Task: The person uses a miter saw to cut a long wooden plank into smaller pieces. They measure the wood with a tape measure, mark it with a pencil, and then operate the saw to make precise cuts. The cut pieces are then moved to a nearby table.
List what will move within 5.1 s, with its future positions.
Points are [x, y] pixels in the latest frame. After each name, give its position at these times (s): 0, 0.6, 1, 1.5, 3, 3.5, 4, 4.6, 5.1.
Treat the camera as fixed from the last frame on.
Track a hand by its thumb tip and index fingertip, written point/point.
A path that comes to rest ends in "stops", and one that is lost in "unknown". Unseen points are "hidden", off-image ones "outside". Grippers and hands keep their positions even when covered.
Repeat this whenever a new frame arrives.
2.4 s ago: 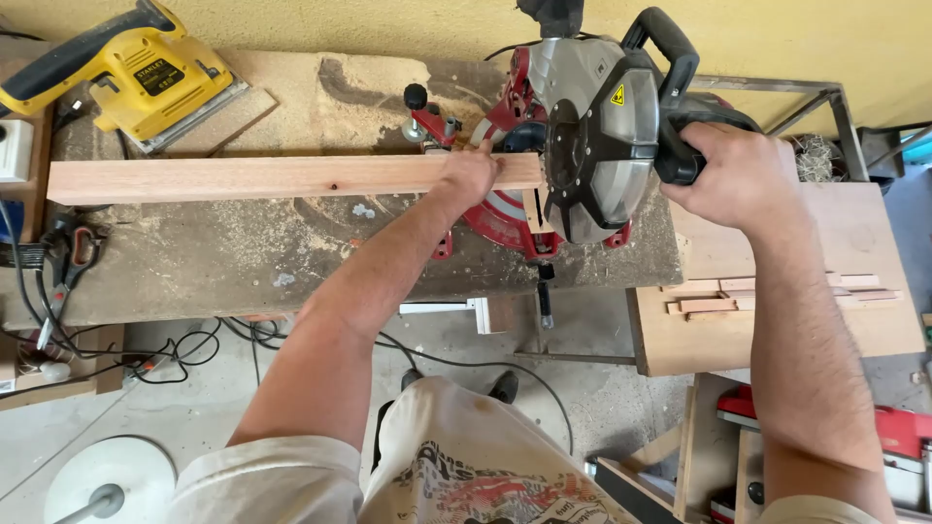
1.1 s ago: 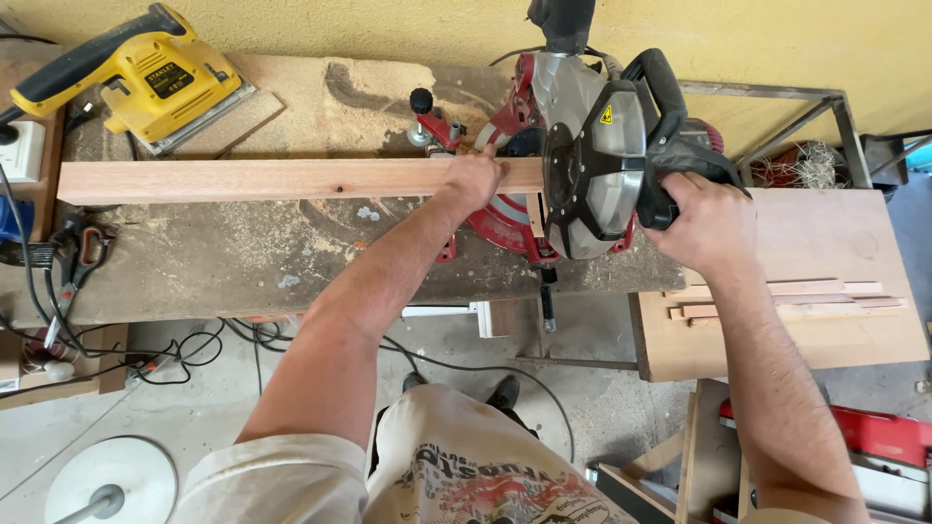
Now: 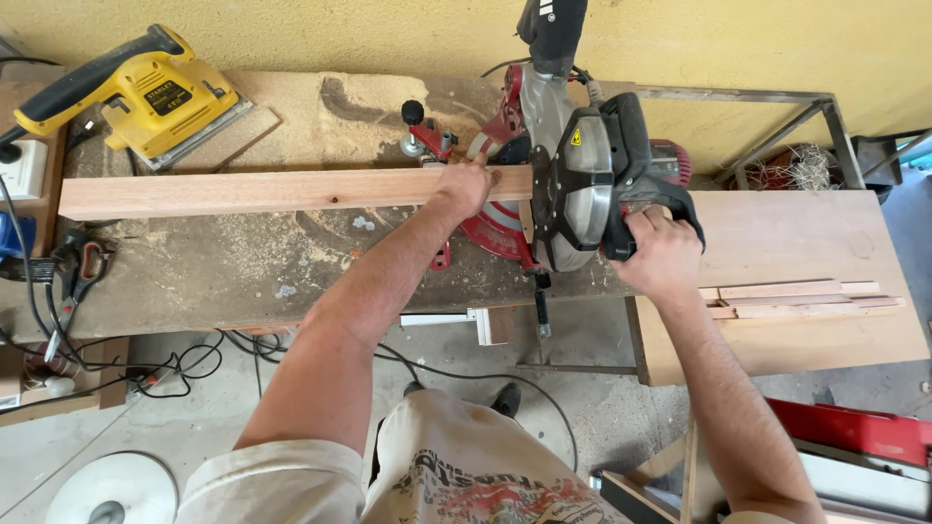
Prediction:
long wooden plank: [297, 191] [304, 194] [310, 197] [314, 190] [246, 389] [244, 404] [250, 401] [249, 400] [246, 388]
red and silver miter saw head: [590, 172] [608, 111] [607, 85] stops
left hand: [484, 193]/[487, 199] [459, 199]/[499, 178] [457, 200]/[498, 180] [470, 196]/[491, 182] [293, 390]/[325, 349] [297, 398]/[325, 373] [297, 397]/[334, 366] [299, 389]/[330, 355] [294, 393]/[324, 351]
right hand: [620, 246]/[629, 223] [685, 106]/[721, 69] [698, 108]/[755, 55] [512, 184]/[520, 188] [517, 359]/[516, 362] [499, 396]/[496, 396] [504, 422]/[495, 386] [498, 394]/[499, 391] [521, 363]/[511, 361]

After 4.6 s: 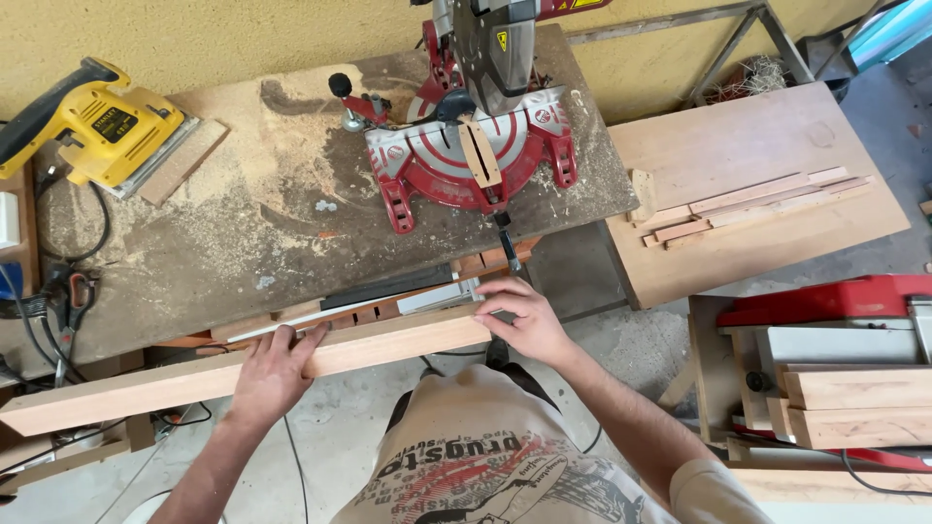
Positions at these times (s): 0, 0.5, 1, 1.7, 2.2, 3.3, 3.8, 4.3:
long wooden plank: [250, 370] [252, 372] [289, 367] [332, 380] [339, 359] [209, 267] [303, 204] [302, 189]
left hand: [303, 365]/[323, 327] [299, 371]/[318, 326] [307, 385]/[325, 325] [338, 411]/[354, 355] [344, 395]/[345, 349] [134, 293]/[137, 246] [249, 211]/[247, 221] [249, 199]/[247, 205]
right hand: [478, 317]/[477, 314] [492, 283]/[482, 283] [483, 287]/[467, 263] [476, 282]/[483, 283] [490, 264]/[500, 284] [512, 206]/[512, 209] [508, 157]/[510, 153] [500, 142]/[504, 138]

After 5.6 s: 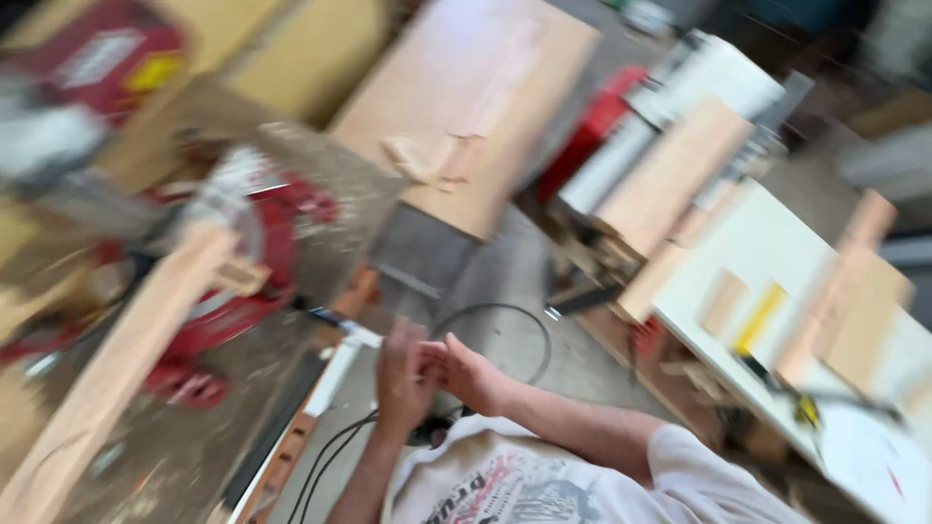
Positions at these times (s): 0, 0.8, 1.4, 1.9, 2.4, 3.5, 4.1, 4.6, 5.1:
yellow and black tape measure: [807, 412] [853, 410] outside [906, 439] outside [251, 237] [127, 295] [174, 203] [154, 184]
left hand: [436, 363]/[417, 329] [689, 398]/[685, 407] [831, 408]/[823, 405] [697, 366]/[688, 361] [499, 438]/[463, 424] outside outside [154, 349]/[150, 344] [208, 261]/[202, 259]
right hand: [450, 337]/[411, 352] [785, 404]/[821, 404] [869, 473]/[877, 470] [793, 357]/[779, 364] [508, 480]/[493, 443] [315, 220]/[274, 226] [250, 266]/[251, 242] [271, 208]/[252, 205] [258, 215]/[235, 197]

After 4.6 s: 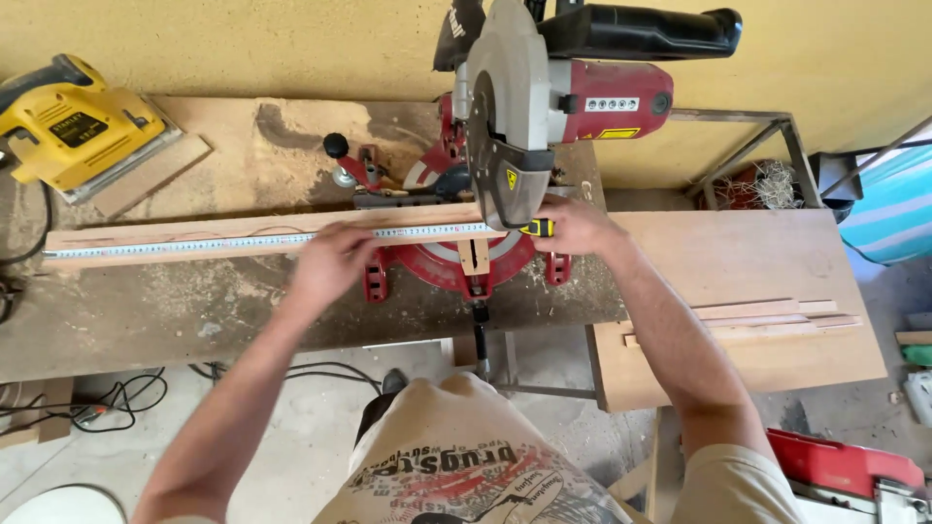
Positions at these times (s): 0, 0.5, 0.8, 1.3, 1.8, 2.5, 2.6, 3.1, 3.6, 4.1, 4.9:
red pencil: hidden hidden hidden hidden hidden hidden hidden [518, 271] [511, 261] [519, 255] [519, 248]
left hand: [379, 241]/[381, 236] [459, 224]/[458, 219] [458, 219]/[459, 214] [472, 237]/[477, 214] [488, 223]/[483, 221] [487, 228]/[479, 230] stops
right hand: [534, 244]/[524, 226] [522, 239]/[521, 211] [520, 231]/[523, 205] [524, 230]/[525, 203] [521, 242]/[530, 192] [539, 270]/[528, 278] [520, 283]/[508, 288] [521, 250]/[507, 283] [519, 249]/[502, 268] [506, 258]/[508, 257] [507, 254]/[507, 252]

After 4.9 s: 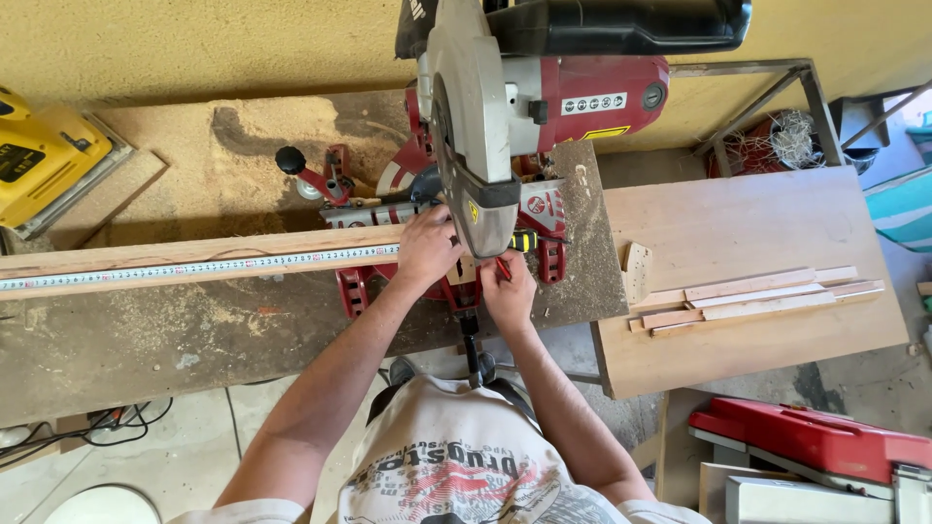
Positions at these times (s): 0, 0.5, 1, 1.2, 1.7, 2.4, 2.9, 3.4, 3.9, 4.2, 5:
yellow and black tape measure: [521, 242] [527, 241] [528, 240] [528, 241] [529, 240] [528, 239] [513, 242] [473, 296] [437, 340] [559, 306] [599, 288]
red pencil: [502, 268] [506, 268] [506, 267] [506, 267] [504, 265] [505, 263] [493, 288] [480, 315] [466, 347] [502, 307] [568, 236]
left hand: [468, 239]/[460, 240] [471, 240]/[463, 240] [471, 241]/[465, 239] [470, 243]/[464, 239] [470, 242]/[466, 238] [471, 241]/[465, 238] [478, 238]/[469, 231] [369, 300]/[361, 289] [372, 350]/[368, 345] [471, 346]/[476, 302] [454, 364]/[444, 344]
right hand: [496, 261]/[495, 259] [494, 260]/[500, 265] [490, 257]/[499, 264] [490, 258]/[499, 264] [492, 257]/[499, 263] [492, 258]/[497, 259] [504, 248]/[511, 229] [469, 306]/[475, 290] [435, 351]/[441, 327] [549, 307]/[567, 296] [561, 240]/[562, 229]

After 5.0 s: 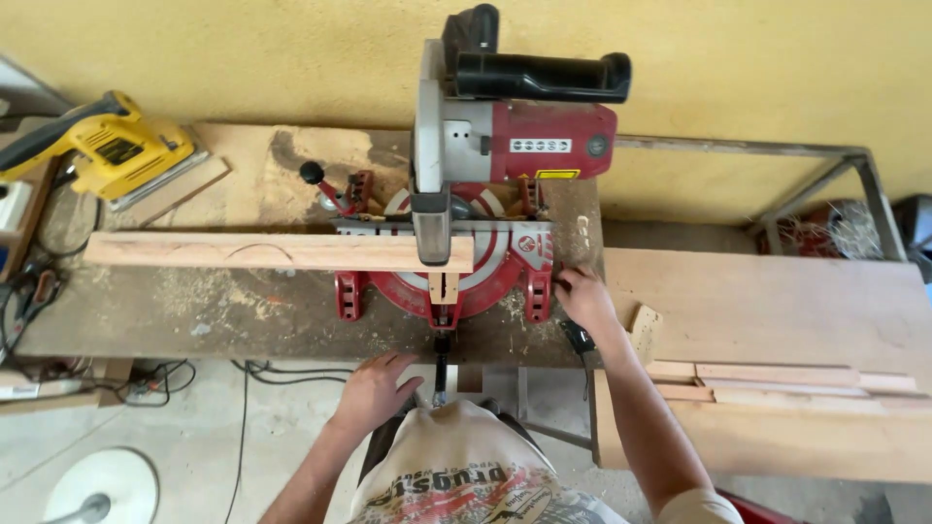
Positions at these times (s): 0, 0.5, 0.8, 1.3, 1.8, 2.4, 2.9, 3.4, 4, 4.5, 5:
long wooden plank: [280, 252] [283, 255] [256, 244] [242, 243] [244, 239] [244, 238] [237, 240] [210, 236] stops
red and silver miter saw head: [463, 146] [463, 146] [463, 146] [463, 146] [463, 146] [463, 146] [463, 146] [448, 145] [434, 209] [444, 221] [441, 220]
left hand: [418, 380]/[414, 360] [246, 274]/[249, 287] [238, 245]/[235, 247] [225, 241]/[224, 243] [245, 248]/[237, 268] [404, 261]/[413, 242] [405, 263]/[414, 243] [400, 259]/[415, 238] [400, 261]/[414, 237] [396, 260]/[411, 244] [379, 257]/[411, 239]
right hand: [554, 285]/[558, 276] [462, 279]/[462, 264] [465, 272]/[468, 270] [426, 256]/[425, 240] [440, 268]/[480, 230] [444, 261]/[461, 232] [426, 262]/[461, 223] [516, 118]/[527, 62] [478, 259]/[481, 238] [480, 284]/[481, 262] [475, 280]/[477, 261]

